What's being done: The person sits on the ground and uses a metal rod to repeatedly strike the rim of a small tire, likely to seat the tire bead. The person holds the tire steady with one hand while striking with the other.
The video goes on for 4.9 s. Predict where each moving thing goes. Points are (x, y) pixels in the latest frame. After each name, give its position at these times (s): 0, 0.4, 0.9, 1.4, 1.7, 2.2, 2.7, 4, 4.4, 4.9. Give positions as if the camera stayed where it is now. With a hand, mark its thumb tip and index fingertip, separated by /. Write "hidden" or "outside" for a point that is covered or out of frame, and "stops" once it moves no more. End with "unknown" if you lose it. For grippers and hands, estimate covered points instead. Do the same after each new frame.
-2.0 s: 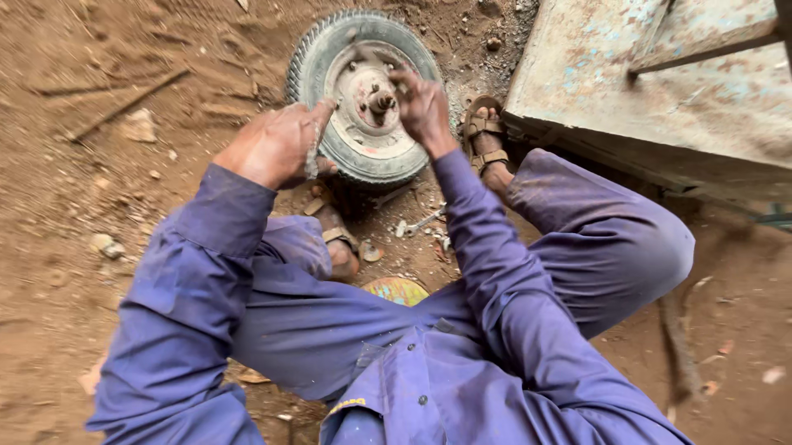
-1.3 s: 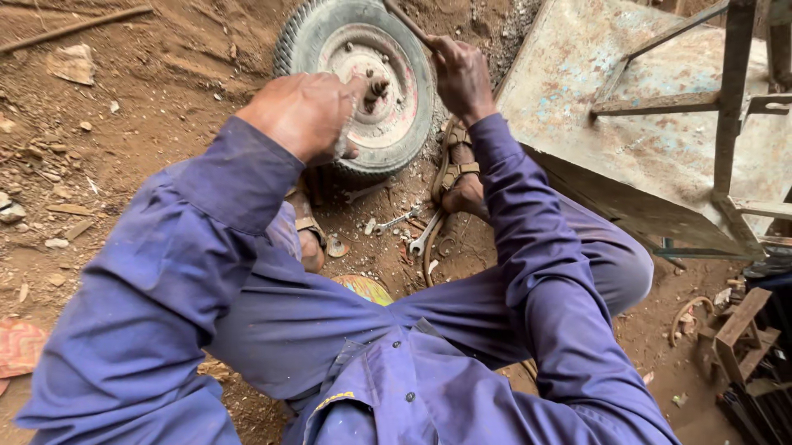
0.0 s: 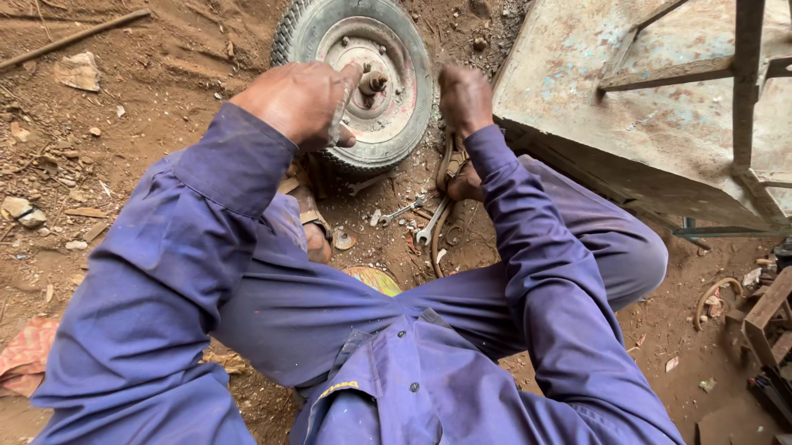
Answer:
metal rod with short angled head: (433, 88) (434, 96) (436, 107) (445, 71) (435, 102) (445, 65) hidden (406, 127) (414, 124) (411, 118)
left hand: (349, 80)/(344, 80) (342, 78)/(350, 78) (356, 118)/(344, 86) (347, 122)/(351, 83) (349, 99)/(348, 86) (347, 103)/(345, 82) (347, 110)/(347, 83) (352, 96)/(347, 89) (353, 142)/(354, 87) (356, 136)/(356, 88)
right hand: (458, 73)/(449, 86) (461, 90)/(461, 105) (458, 100)/(456, 102) (470, 80)/(465, 87) (460, 100)/(460, 101) (468, 82)/(465, 86) (466, 91)/(458, 100) (428, 112)/(438, 124) (438, 114)/(447, 126) (437, 109)/(444, 115)

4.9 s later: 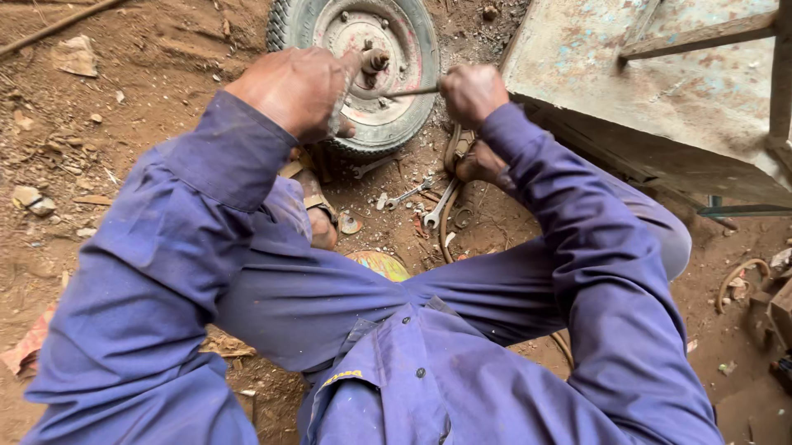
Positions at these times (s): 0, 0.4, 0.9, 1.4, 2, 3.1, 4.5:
metal rod with short angled head: (412, 91) (417, 96) (396, 70) (388, 91) (409, 98) (400, 119) (367, 85)
left hand: (351, 113)/(349, 60) (351, 73)/(356, 57) (349, 100)/(346, 58) (346, 96)/(344, 62) (348, 113)/(348, 59) (350, 87)/(343, 64) (341, 118)/(338, 45)
right hand: (440, 81)/(448, 87) (456, 84)/(460, 98) (446, 75)/(434, 79) (427, 95)/(429, 104) (444, 99)/(448, 110) (426, 118)/(424, 121) (392, 95)/(401, 114)

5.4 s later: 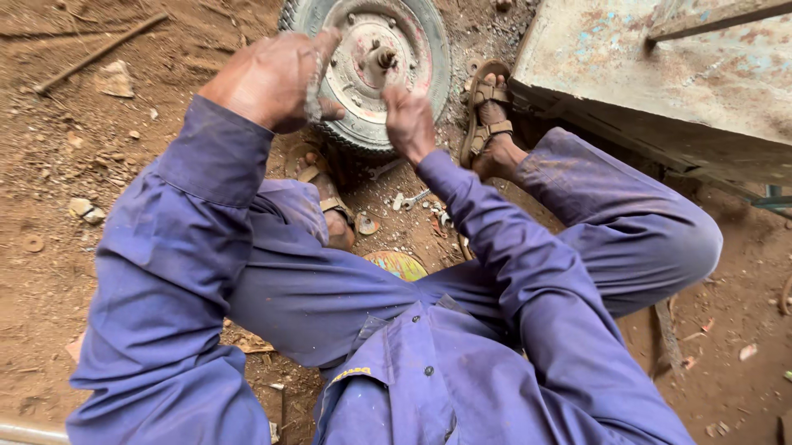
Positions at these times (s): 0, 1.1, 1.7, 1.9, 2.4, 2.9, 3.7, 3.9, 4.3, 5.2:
small wheel with grey tire and axle: (364, 59) (371, 59) (367, 54) (369, 61) (376, 63) (382, 58) (380, 50) (382, 55) (389, 51) (384, 58)
metal rod with short angled head: (386, 68) (377, 51) (389, 68) (414, 98) (433, 106) (461, 66) (444, 57) (461, 26) (447, 14) (454, 22)
right hand: (392, 84)/(386, 105) (402, 82)/(405, 96) (403, 84)/(415, 101) (435, 104)/(444, 110) (448, 110)/(453, 112) (486, 81)/(487, 88) (461, 78)/(460, 95) (472, 43)/(463, 52) (456, 46)/(453, 56) (464, 54)/(459, 60)

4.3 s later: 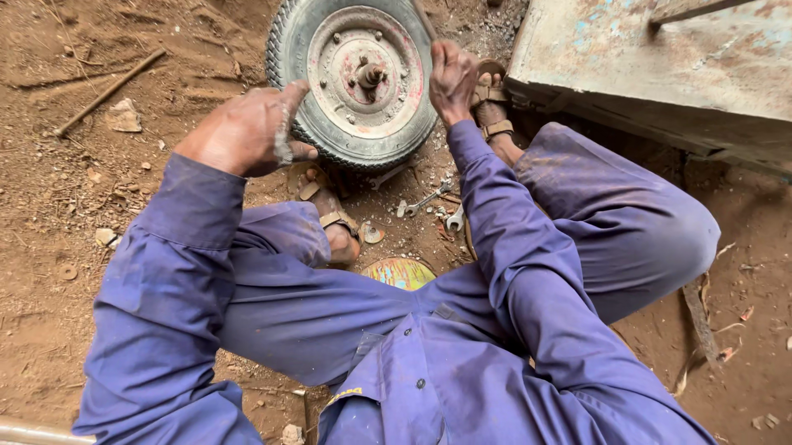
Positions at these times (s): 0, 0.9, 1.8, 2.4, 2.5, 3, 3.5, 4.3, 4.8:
small wheel with grey tire and axle: (355, 77) (352, 84) (343, 81) (345, 84) stops
metal rod with short angled head: (424, 22) (430, 29) (429, 27) (420, 62) (425, 26) (422, 21) (407, 45) (408, 21) (409, 20)
right hand: (437, 52)/(437, 62) (444, 60)/(442, 66) (446, 62)/(443, 79) (438, 75)/(437, 90) (439, 66)/(442, 64) (437, 60)/(435, 57) (424, 72)/(423, 72) (416, 47)/(417, 28) (413, 56)/(417, 38)

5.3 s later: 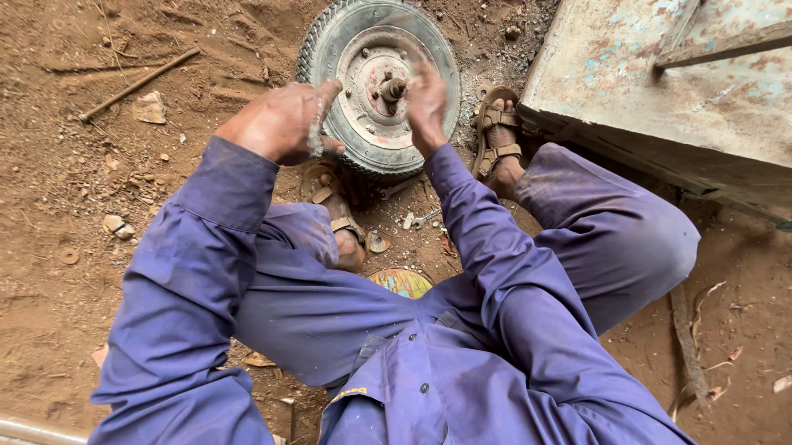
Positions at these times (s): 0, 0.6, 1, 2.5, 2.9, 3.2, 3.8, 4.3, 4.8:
small wheel with grey tire and axle: (379, 89) (378, 92) (377, 91) (382, 92) (381, 90) (377, 93) (370, 95) (374, 90) (405, 86)
metal rod with short angled head: (418, 43) (397, 80) (395, 87) (378, 88) (381, 104) (397, 65) (394, 113) (403, 81) (552, 167)
left hand: (340, 150)/(330, 93) (341, 152)/(333, 92) (340, 146)/(330, 90) (345, 148)/(339, 84) (343, 146)/(336, 83) (342, 146)/(335, 84) (347, 147)/(343, 83) (348, 146)/(339, 88) (330, 80)/(322, 53)
right hand: (421, 84)/(415, 57) (414, 94)/(402, 84) (410, 100)/(402, 90) (413, 100)/(402, 99) (414, 95)/(408, 104) (422, 88)/(417, 83) (417, 108)/(417, 112) (428, 76)/(430, 89) (578, 184)/(558, 165)

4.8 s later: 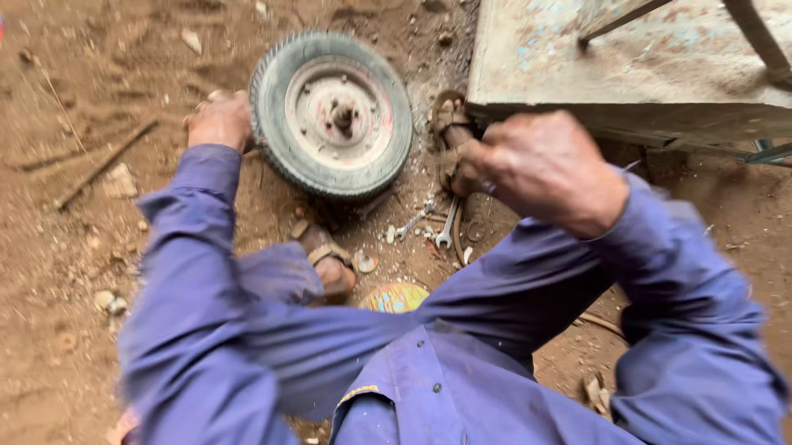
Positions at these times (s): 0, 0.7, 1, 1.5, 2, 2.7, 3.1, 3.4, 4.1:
small wheel with grey tire and axle: (330, 115) (330, 105) (370, 22) (314, 80) (328, 85) (291, 113) (290, 115) (281, 103) (262, 119)
metal rod with short angled head: (455, 161) (472, 168) (465, 186) (473, 180) (473, 170) (473, 156) (458, 151) (441, 137) (362, 81)
left hand: (255, 128)/(242, 105) (305, 106)/(260, 98) (338, 63)/outside (322, 127)/(344, 105) (325, 106)/(290, 33) (252, 119)/(205, 110) (255, 145)/(204, 126) (236, 164)/(233, 136) (391, 284)/(404, 260)
right hand: (481, 171)/(461, 157) (482, 180)/(495, 180) (481, 185)/(493, 186) (494, 185)/(505, 184) (481, 198)/(493, 198) (504, 168)/(508, 161) (498, 156)/(497, 151) (467, 147)/(470, 127) (397, 115)/(390, 123)

